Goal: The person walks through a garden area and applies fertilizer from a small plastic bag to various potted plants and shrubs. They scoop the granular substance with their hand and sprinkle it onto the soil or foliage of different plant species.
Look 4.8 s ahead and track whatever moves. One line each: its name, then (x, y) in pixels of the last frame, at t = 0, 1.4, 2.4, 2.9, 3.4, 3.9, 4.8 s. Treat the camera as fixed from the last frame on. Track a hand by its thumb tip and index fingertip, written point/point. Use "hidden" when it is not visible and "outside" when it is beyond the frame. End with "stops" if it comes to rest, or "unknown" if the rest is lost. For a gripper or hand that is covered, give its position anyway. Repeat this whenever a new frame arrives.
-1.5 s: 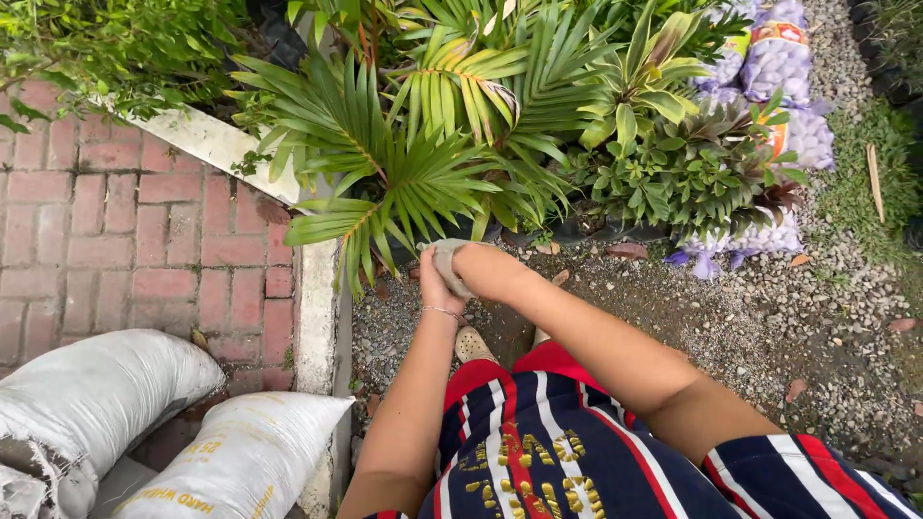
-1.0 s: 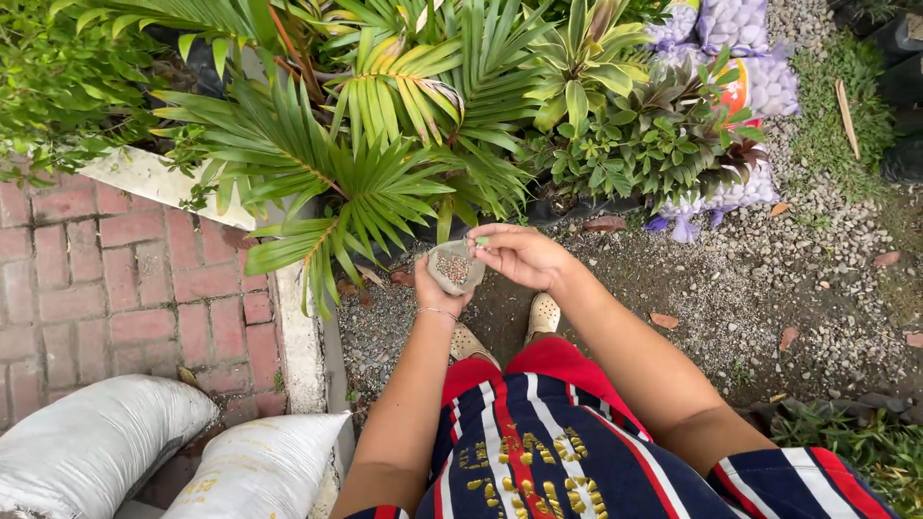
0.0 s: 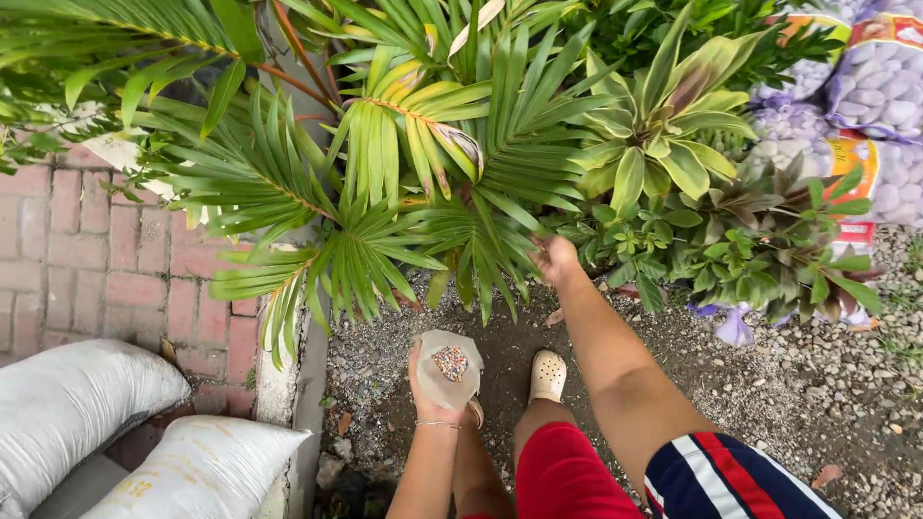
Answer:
small translucent plastic container of fertilizer granules: (448, 369) (524, 378) (479, 349) (422, 389) (418, 391) (477, 369) (538, 400)
left hand: (416, 345)/(436, 336) (501, 354)/(527, 351) (445, 336)/(476, 318) (391, 369)/(415, 357) (387, 373)/(408, 362) (444, 348)/(469, 337) (534, 372)/(562, 379)
right hand: (546, 236)/(535, 234) (520, 401)/(522, 395) (685, 361)/(672, 373) (594, 310)/(579, 304) (606, 317)/(592, 309) (627, 313)/(617, 304) (543, 425)/(540, 409)

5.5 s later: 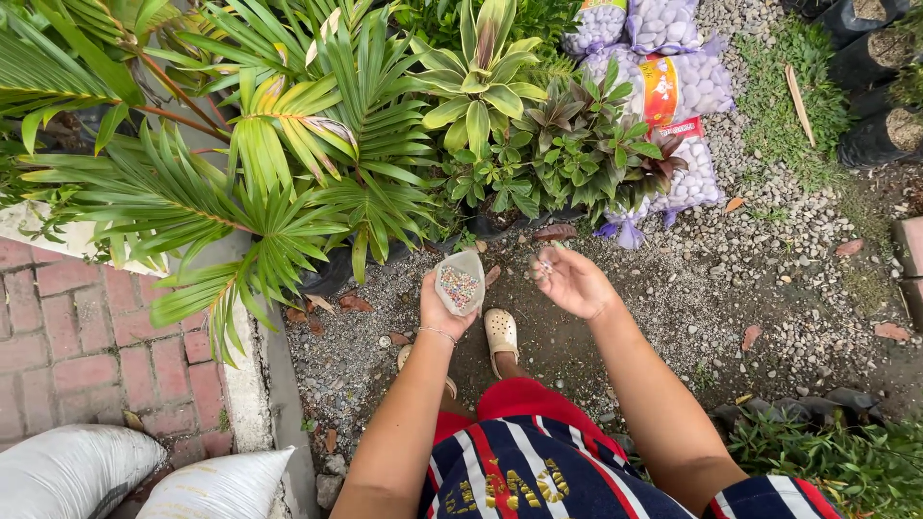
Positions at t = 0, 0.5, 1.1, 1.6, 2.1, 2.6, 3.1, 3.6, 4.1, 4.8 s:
small translucent plastic container of fertilizer granules: (460, 283) (418, 312) (401, 310) (430, 259) (489, 258) (505, 253) (451, 151) (345, 69) (284, 15) (319, 111)
left hand: (437, 267)/(463, 257) (391, 296)/(411, 286) (371, 303)/(390, 289) (397, 248)/(421, 233) (468, 231)/(495, 237) (482, 223)/(516, 227) (417, 146)/(454, 137) (313, 68)/(352, 58) (243, 25)/(277, 2) (277, 90)/(311, 73)
right hand: (556, 250)/(543, 257) (538, 243)/(529, 240) (593, 305)/(586, 303) (522, 193)/(511, 196) (486, 289)/(480, 264) (514, 266)/(510, 256) outside outside outside (302, 84)/(292, 79)

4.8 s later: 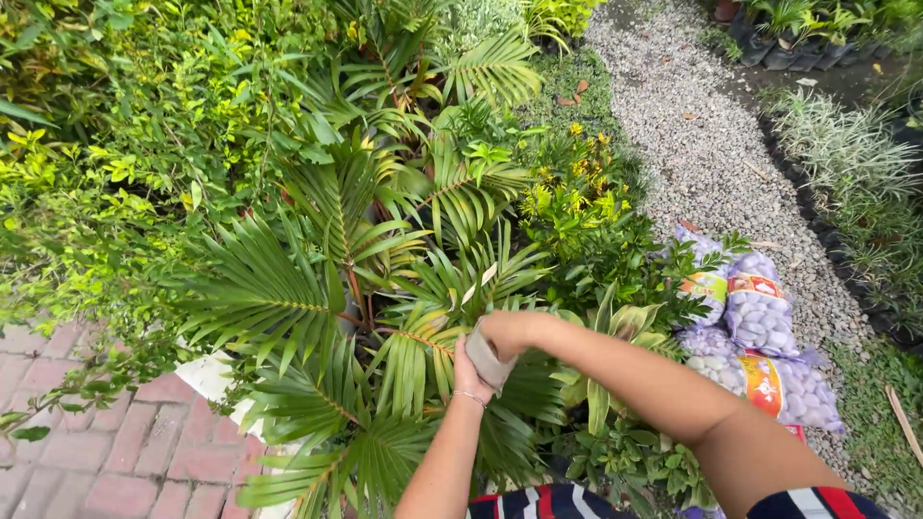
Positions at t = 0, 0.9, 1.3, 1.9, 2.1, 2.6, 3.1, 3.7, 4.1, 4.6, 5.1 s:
small translucent plastic container of fertilizer granules: (487, 358) (473, 336) (458, 336) (504, 341) (544, 341) (612, 371) (623, 370) (610, 366) (628, 405) (621, 417) (632, 409)
left hand: (461, 334)/(490, 325) (440, 319)/(472, 309) (430, 329)/(454, 312) (479, 339)/(505, 324) (516, 336)/(548, 329) (586, 356)/(620, 350) (596, 351)/(631, 349) (585, 342)/(618, 342) (612, 372)/(648, 380) (608, 374)/(635, 391) (606, 379)/(644, 389)
right hand: (502, 356)/(493, 347) (472, 356)/(467, 347) (449, 246)/(436, 246) (679, 160)/(681, 145) (689, 233)/(685, 221) (763, 357)/(754, 343) (796, 404)/(799, 393) (840, 396)/(848, 391) (663, 422)/(660, 411) (623, 437)/(624, 425) (760, 402)/(753, 386)

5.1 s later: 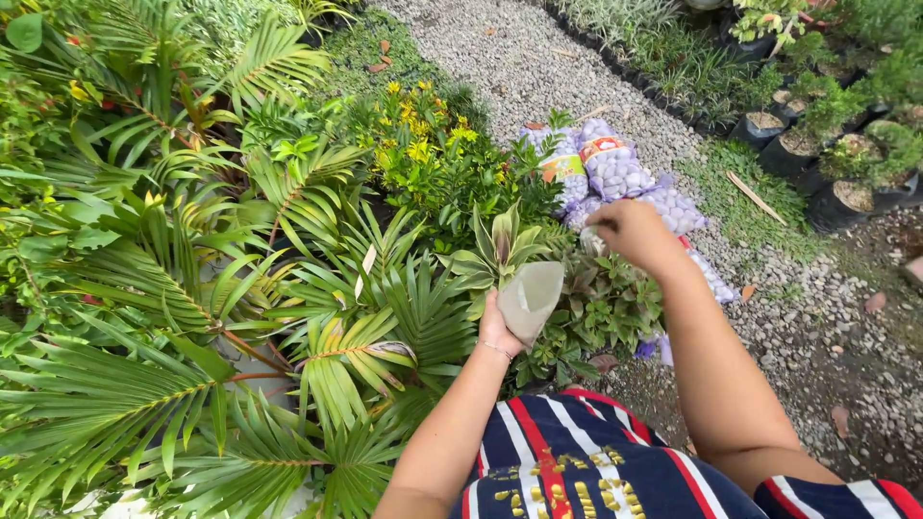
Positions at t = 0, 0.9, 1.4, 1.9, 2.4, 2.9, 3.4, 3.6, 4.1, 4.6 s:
small translucent plastic container of fertilizer granules: (529, 300) (500, 293) (483, 298) (467, 299) (442, 264) (451, 242) (497, 273) (504, 280) (517, 293) (522, 295)
left hand: (497, 289)/(530, 278) (469, 297)/(496, 277) (456, 312)/(478, 295) (448, 314)/(467, 293) (417, 276)/(436, 258) (428, 253)/(446, 239) (462, 266)/(480, 258) (463, 270)/(483, 261) (472, 280)/(487, 277) (475, 283)/(490, 278)
right hand: (599, 236)/(590, 226) (591, 241)/(590, 235) (554, 163)/(546, 160) (553, 162)/(551, 158) (530, 133)/(526, 129) (477, 193)/(463, 200) (503, 283)/(497, 278) (502, 290)/(492, 287) (509, 315)/(501, 309) (526, 318)/(511, 307)

